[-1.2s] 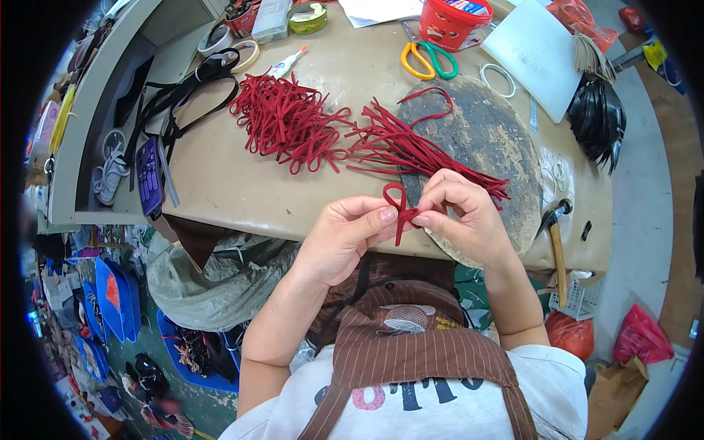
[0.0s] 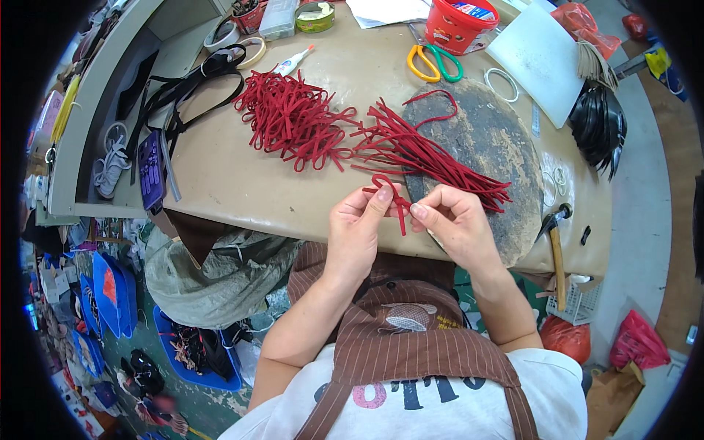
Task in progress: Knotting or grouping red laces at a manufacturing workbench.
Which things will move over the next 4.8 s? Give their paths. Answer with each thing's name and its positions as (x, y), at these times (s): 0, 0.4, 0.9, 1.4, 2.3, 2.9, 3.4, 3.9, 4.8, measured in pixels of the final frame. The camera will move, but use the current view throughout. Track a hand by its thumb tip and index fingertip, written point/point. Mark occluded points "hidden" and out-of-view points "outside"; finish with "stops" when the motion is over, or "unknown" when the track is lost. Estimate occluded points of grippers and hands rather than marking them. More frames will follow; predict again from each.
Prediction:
red lace tied into a bow: (397, 200) (426, 226) (421, 207) (419, 209) (406, 214) hidden hidden hidden hidden
single red lace: (453, 103) (453, 103) (453, 103) (453, 103) (453, 103) (465, 105) (473, 146) (434, 146) (419, 188)
left hand: (383, 191)/(396, 189) (421, 223)/(431, 223) (417, 202)/(426, 202) (417, 204)/(424, 205) (397, 205)/(403, 210) (429, 143)/(443, 120) (423, 137)/(439, 126) (416, 157)/(422, 159) (417, 194)/(423, 188)
right hand: (417, 211)/(416, 214) (440, 207)/(429, 199) (439, 199)/(431, 186) (434, 198)/(429, 194) (425, 204)/(419, 200) (475, 116)/(477, 119) (485, 155)/(476, 147) (442, 152)/(437, 148) (423, 183)/(414, 176)

